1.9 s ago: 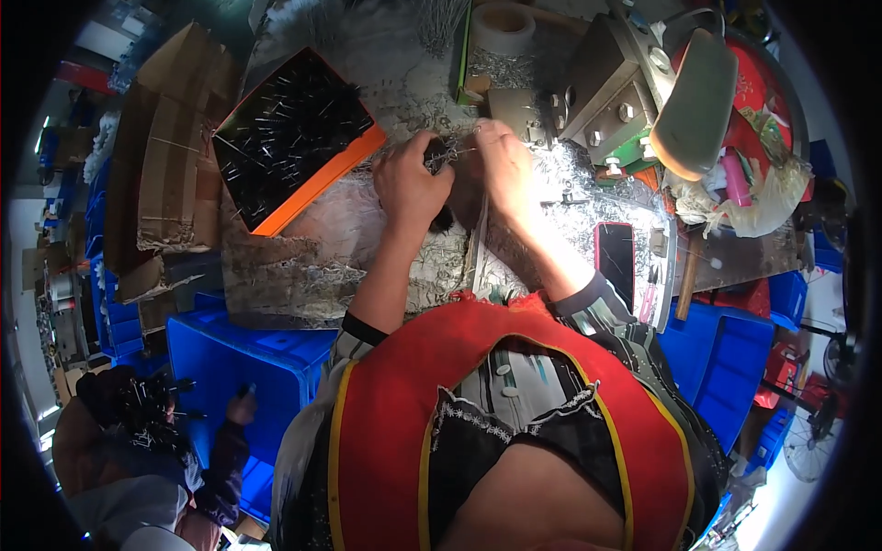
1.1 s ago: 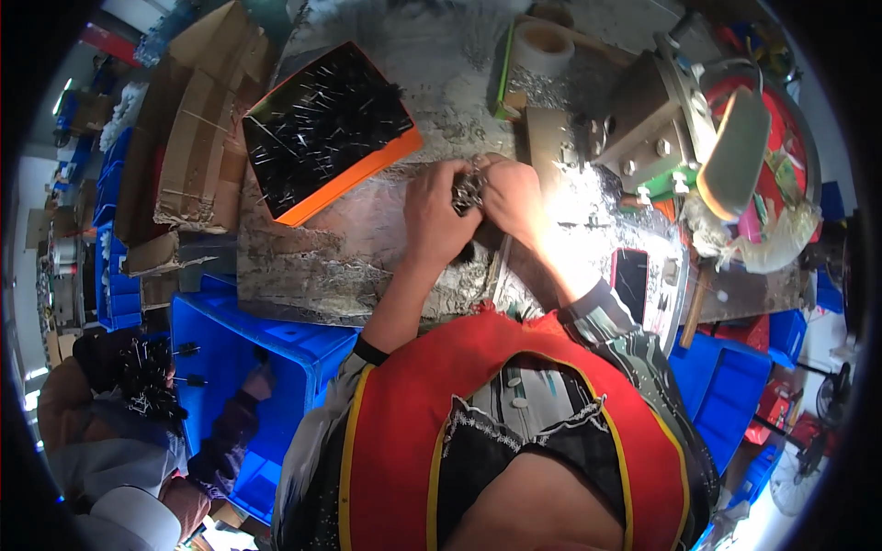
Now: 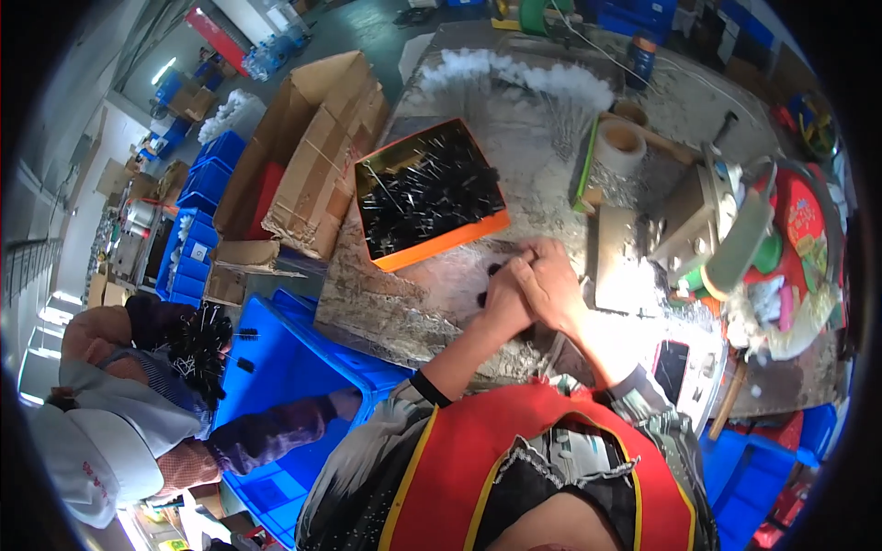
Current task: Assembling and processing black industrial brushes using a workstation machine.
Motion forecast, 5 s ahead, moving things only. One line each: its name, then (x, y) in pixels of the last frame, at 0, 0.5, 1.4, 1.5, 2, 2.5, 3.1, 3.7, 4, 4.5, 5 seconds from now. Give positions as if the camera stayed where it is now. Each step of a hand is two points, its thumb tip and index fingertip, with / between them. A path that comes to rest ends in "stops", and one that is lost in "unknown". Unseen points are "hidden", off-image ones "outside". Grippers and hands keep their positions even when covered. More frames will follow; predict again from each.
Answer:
bundle of black wire brushes: (510, 287) (560, 254) (526, 247) (503, 242) (443, 260) (562, 284) (594, 285) stops
cloth-wrapped press handwheel: (786, 337) (786, 337) (786, 337) (786, 337) (786, 337) (786, 337) (777, 336) (776, 334) (790, 328) (799, 325) (779, 331)
single black wire brush: hidden hidden (529, 328) (526, 332) (480, 208) hidden hidden hidden hidden hidden hidden
left hand: (552, 288)/(544, 259) (558, 247)/(555, 230) (508, 222)/(505, 214) (477, 220)/(477, 210) (410, 247)/(405, 233) (546, 256)/(549, 242) (597, 258)/(602, 245) (606, 248)/(609, 234) (592, 251)/(594, 236) (599, 251)/(598, 236) (595, 247)/(591, 233)
right hand: (519, 263)/(525, 257) (558, 281)/(587, 242) (537, 347)/(553, 350) (538, 346)/(549, 348) (506, 219)/(516, 224) (711, 355)/(720, 355) (771, 307)/(770, 310) (764, 316)/(764, 315) (789, 298)/(783, 319) (799, 291)/(793, 303) (773, 309)/(770, 314)

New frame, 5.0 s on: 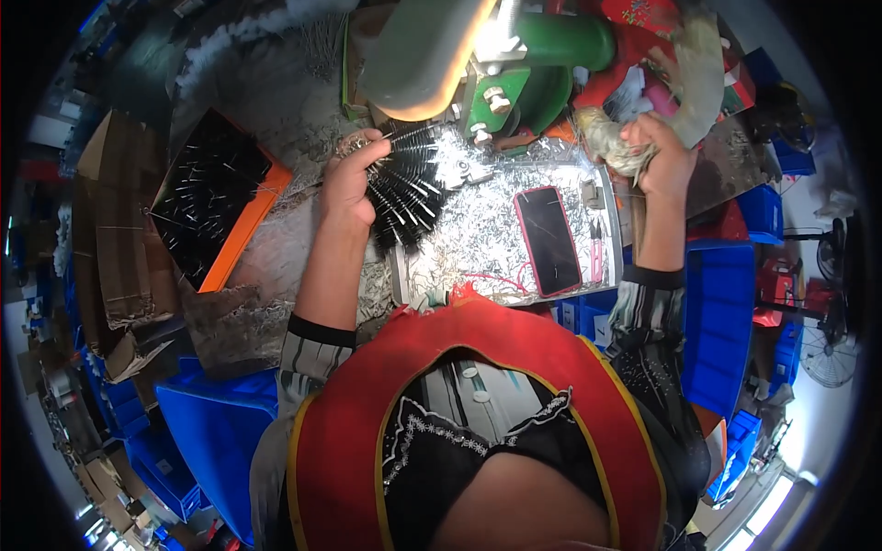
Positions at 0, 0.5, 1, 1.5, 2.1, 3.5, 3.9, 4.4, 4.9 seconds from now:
cloth-wrapped press handwheel: (661, 131) (681, 124) (683, 123) (666, 140) (697, 117) (664, 139) (697, 121) (664, 139) (696, 123)
left hand: (386, 148)/(375, 136) (395, 136)/(383, 124) (390, 144)/(379, 127) (402, 132)/(392, 121) (399, 123)/(386, 116) (405, 134)/(376, 116) stops
right hand: (645, 112)/(644, 119) (660, 97)/(658, 109) (661, 90)/(663, 109) (641, 120)/(638, 125) (670, 72)/(674, 99) (628, 124)/(627, 130) (673, 80)/(674, 95) (633, 123)/(630, 128) (670, 87)/(668, 100)

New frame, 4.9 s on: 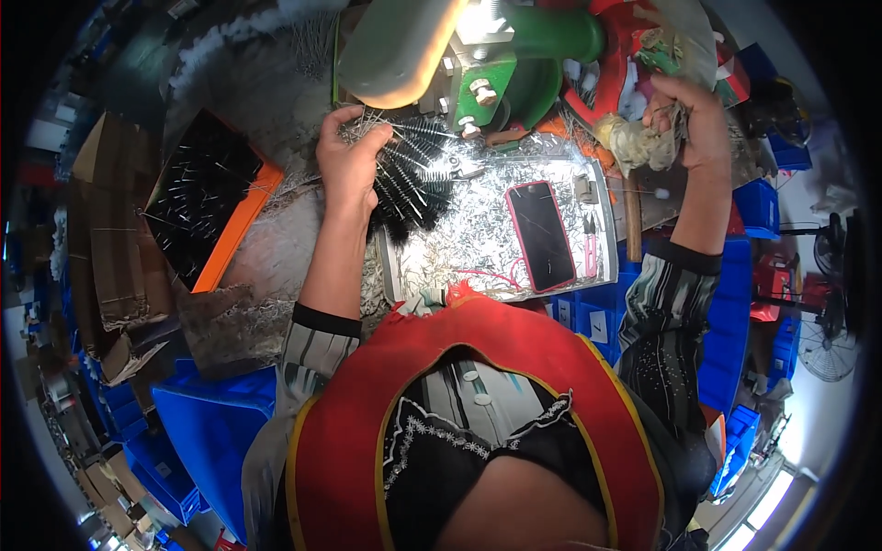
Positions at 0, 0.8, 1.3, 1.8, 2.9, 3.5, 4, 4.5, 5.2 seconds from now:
cloth-wrapped press handwheel: (686, 113) (692, 101) (691, 102) (682, 107) (658, 123) (670, 111) (657, 132) (688, 112) (671, 116)
left hand: (389, 127)/(361, 110) (367, 131)/(347, 126) (391, 129)/(355, 115) (380, 126)/(358, 117) (382, 140)/(362, 135) (388, 123)/(368, 120) (384, 117)/(363, 115) (370, 117)/(349, 120) (386, 118)/(367, 118)
right hand: (659, 77)/(658, 90) (662, 54)/(671, 80) (662, 58)/(672, 86) (658, 75)/(658, 91) (522, 172)/(534, 157) (652, 89)/(654, 100) (624, 111)/(622, 111) (661, 65)/(661, 85) (648, 90)/(643, 99)

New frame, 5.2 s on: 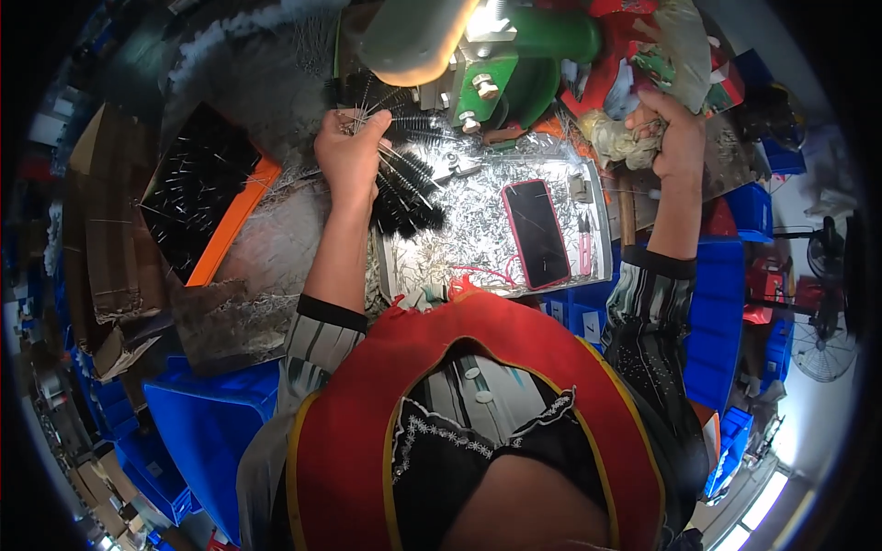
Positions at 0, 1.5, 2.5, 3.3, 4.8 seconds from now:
bundle of black wire brushes: (391, 157) (386, 158) (392, 151) (365, 155) (331, 204)
cloth-wrapped press handwheel: (668, 117) (669, 116) (652, 131) (647, 120) (647, 120)
left hand: (388, 112)/(369, 112) (371, 113)/(359, 118) (387, 107)/(373, 110) (363, 136)/(346, 138) (328, 218)/(313, 202)
right hand: (646, 92)/(641, 100) (645, 92)/(654, 117) (621, 110)/(618, 122) (403, 174)/(430, 170) (372, 272)/(378, 253)

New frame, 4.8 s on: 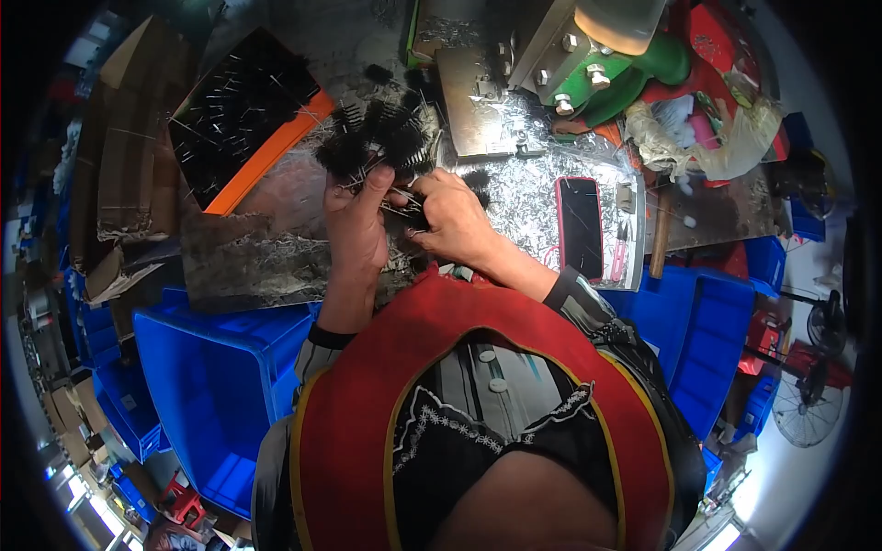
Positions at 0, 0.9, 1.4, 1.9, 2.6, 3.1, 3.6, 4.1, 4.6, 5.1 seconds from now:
bundle of black wire brushes: (386, 154) (489, 210) (494, 202) (498, 198) (425, 197) (441, 209) stops
cloth-wrapped press handwheel: (717, 154) (717, 154) (717, 154) (717, 154) (717, 154) (717, 154) (711, 156) (748, 152) (709, 162) (720, 151)
small bunch of black brushes: (418, 80) (418, 80) (401, 71) (402, 92) (372, 98) (402, 94) (474, 110) (461, 111) (458, 107) (441, 90)
left hand: (386, 166)/(370, 147) (187, 396)/(171, 401) (413, 126)/(421, 83) (400, 134)/(410, 130) (386, 133)/(371, 129) (397, 105)/(391, 89) (463, 105)/(465, 94) (451, 99)/(458, 87) (455, 96)/(461, 86) (433, 82)/(420, 66)
right hand: (412, 233)/(422, 214) (467, 201)/(470, 185) (478, 190)/(484, 179) (479, 203)/(486, 183) (420, 196)/(440, 182) (525, 200)/(539, 180) (684, 140)/(685, 138) (734, 104)/(736, 133) (690, 140)/(685, 146) (706, 130)/(707, 150)

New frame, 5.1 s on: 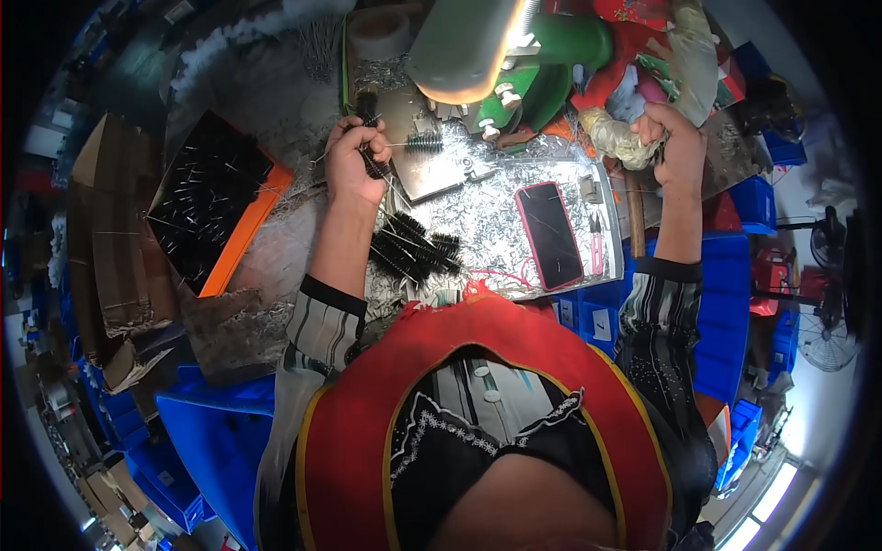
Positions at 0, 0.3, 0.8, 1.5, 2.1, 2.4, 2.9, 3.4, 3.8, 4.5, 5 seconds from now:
bundle of black wire brushes: (413, 249) (413, 249) (413, 249) (390, 254) (397, 246) (419, 229) (456, 208) (548, 214) (510, 225) (315, 234) (316, 248)
small bunch of black brushes: (380, 142) (369, 140) (166, 433) (237, 421) stops
single black wire brush: hidden hidden hidden hidden (376, 287) (359, 275) hidden hidden hidden hidden hidden
left hand: (375, 132)/(359, 118) (357, 132)/(337, 122) (159, 412)/(151, 415) (332, 276)/(329, 260) (359, 281)/(370, 271) (343, 274)/(349, 263) (347, 246)/(352, 229) (375, 239)/(381, 229) (451, 234)/(438, 230) (289, 232)/(278, 209) (312, 225)/(289, 218)
right hand: (650, 102)/(656, 123) (650, 104)/(656, 123) (549, 188)/(562, 171) (396, 269)/(418, 254) (413, 265)/(430, 247) (417, 252)/(429, 230) (431, 223)/(432, 203) (525, 213)/(534, 198) (482, 241)/(492, 213) (325, 243)/(315, 210) (345, 256)/(330, 241)

